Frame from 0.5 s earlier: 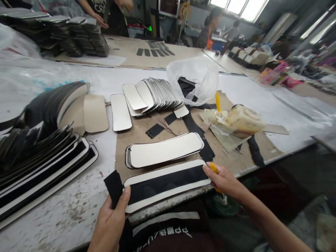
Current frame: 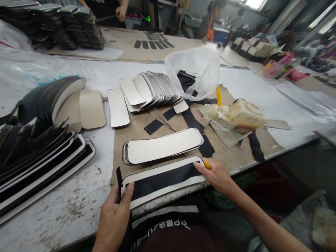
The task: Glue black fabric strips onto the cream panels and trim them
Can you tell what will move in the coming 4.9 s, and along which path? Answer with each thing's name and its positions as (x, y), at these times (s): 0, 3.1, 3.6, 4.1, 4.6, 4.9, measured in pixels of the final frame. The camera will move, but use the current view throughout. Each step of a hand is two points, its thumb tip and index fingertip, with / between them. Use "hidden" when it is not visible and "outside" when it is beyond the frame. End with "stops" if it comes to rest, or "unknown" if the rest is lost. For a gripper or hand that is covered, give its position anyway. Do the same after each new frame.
yellow-handled glue brush: (208, 166) hidden (211, 123) (184, 129) (188, 132) (195, 117)
cream panel with black strip: (164, 181) (145, 132) (145, 132) (148, 130) (149, 128) (148, 121)
bunch of black fabric strips: (120, 181) (111, 150) (113, 150) (111, 133) (106, 132) (107, 127)
left hand: (133, 180)/(129, 175) (121, 146)/(123, 152) (123, 141)/(124, 146) (120, 123)/(121, 138) (111, 116)/(116, 131) (120, 121)/(115, 131)

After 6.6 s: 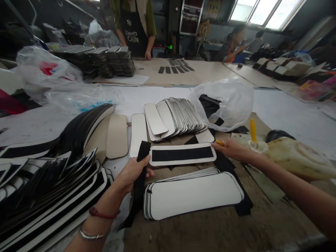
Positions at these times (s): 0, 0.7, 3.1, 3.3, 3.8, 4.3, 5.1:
yellow-handled glue brush: (222, 143) hidden (270, 142) (294, 151) (247, 208) (203, 215) (266, 216)
bunch of black fabric strips: (142, 160) (140, 198) hidden hidden (137, 204) stops
left hand: (154, 156)/(152, 165) (152, 198)/(151, 186) unknown

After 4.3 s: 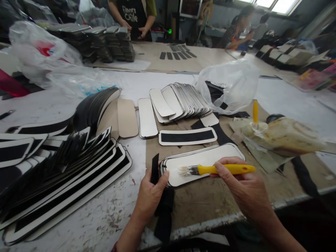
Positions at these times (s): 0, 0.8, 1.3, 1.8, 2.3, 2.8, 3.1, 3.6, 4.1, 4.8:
yellow-handled glue brush: (215, 169) (268, 163) (251, 181) (227, 171) (281, 176) (279, 198) (231, 194) (239, 201) (305, 161) (182, 160)
bunch of black fabric strips: (155, 171) (154, 170) (156, 171) (156, 172) (156, 171) (163, 195) (202, 207) (198, 196) (191, 219) (155, 170)
black fabric strip: hidden hidden hidden hidden hidden hidden hidden (218, 184) (285, 185) (197, 169)
left hand: (167, 169)/(162, 162) (168, 169)/(161, 163) (169, 169)/(162, 163) (169, 170)/(163, 162) (170, 169)/(164, 164) (171, 192)/(179, 203) (215, 206)/(221, 219) (213, 197)/(216, 207) (200, 215)/(200, 228) (168, 169)/(162, 167)
right hand: (217, 165)/(218, 165) (264, 163)/(263, 161) (246, 180)/(241, 176) (225, 169)/(225, 171) (274, 175)/(274, 172) (252, 191)/(241, 187) (205, 194)/(217, 206) (221, 190)/(225, 195) (262, 155)/(261, 162) (178, 167)/(184, 168)

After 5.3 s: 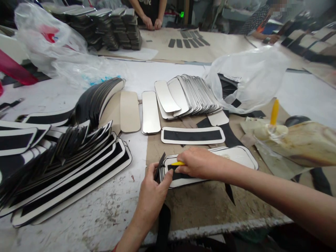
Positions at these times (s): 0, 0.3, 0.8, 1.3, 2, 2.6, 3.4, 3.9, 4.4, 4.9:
yellow-handled glue brush: (181, 164) (238, 159) (236, 153) (235, 152) (264, 155) (274, 168) (269, 188) (264, 204) (266, 193) (262, 185)
cream panel: (210, 168) (210, 168) (210, 168) (210, 168) (210, 168) (212, 170) (208, 180) (209, 186) (200, 181) (196, 179)
bunch of black fabric strips: (159, 168) (158, 170) (158, 168) (159, 168) (159, 170) (161, 177) (138, 184) (137, 189) (137, 182) (139, 179)
black fabric strip: (200, 175) (200, 168) (199, 167) (200, 166) (204, 167) (211, 170) (208, 178) (209, 184) (199, 179) (195, 178)
left hand: (170, 168)/(164, 166) (172, 169)/(164, 168) (173, 167)/(163, 166) (175, 167)/(166, 163) (177, 170)/(165, 167) (173, 174)/(164, 158) (155, 185)/(159, 170) (158, 191)/(159, 174) (160, 186)/(158, 187) (161, 185)/(156, 183)
right hand: (177, 171)/(182, 167) (226, 162)/(233, 166) (228, 156)/(236, 157) (227, 156)/(234, 157) (251, 151)/(255, 156) (250, 160)/(263, 171) unknown

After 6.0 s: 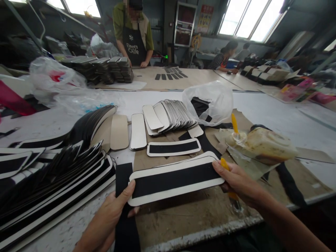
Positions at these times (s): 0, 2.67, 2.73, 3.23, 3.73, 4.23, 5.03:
yellow-handled glue brush: (230, 185) hidden hidden (189, 173) (210, 161) (219, 161) (195, 172)
cream panel: (176, 180) (175, 151) stops
bunch of black fabric strips: (123, 181) (137, 183) (136, 183) (136, 183) (135, 183) (136, 180) (137, 178)
black fabric strip: (176, 179) (175, 151) stops
left hand: (138, 182)/(135, 202) (145, 182)/(145, 180) (145, 182)/(146, 178) (144, 183)/(145, 181) (145, 182)/(144, 184) (145, 180)/(145, 180) (146, 178)/(147, 174)

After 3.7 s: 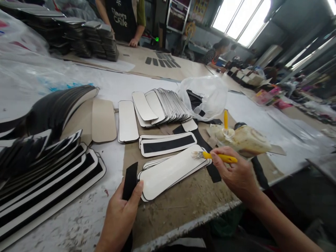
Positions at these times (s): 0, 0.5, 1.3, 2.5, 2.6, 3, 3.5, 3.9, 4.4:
yellow-handled glue brush: (214, 157) (225, 157) (200, 168) (203, 198) (202, 201) (212, 185) (227, 190) (195, 164) (160, 165)
bunch of black fabric strips: (130, 181) (132, 178) (132, 176) (167, 201) (175, 204) (180, 200) (182, 222) (127, 182) (130, 176)
black fabric strip: hidden hidden hidden hidden hidden (191, 186) (210, 188) (200, 181) (178, 176)
left hand: (144, 180)/(140, 181) (144, 178)/(141, 177) (144, 175)/(143, 171) (181, 200)/(186, 213) (185, 203)/(190, 213) (191, 208)/(191, 216) (191, 218)/(191, 232) (141, 184)/(138, 186) (142, 179)/(139, 180)
right hand: (214, 154)/(213, 155) (224, 157)/(222, 155) (202, 163)/(200, 166) (186, 199)/(188, 198) (181, 198)/(187, 201) (195, 181)/(196, 188) (222, 167)/(217, 169) (184, 173)/(198, 176) (153, 175)/(163, 173)

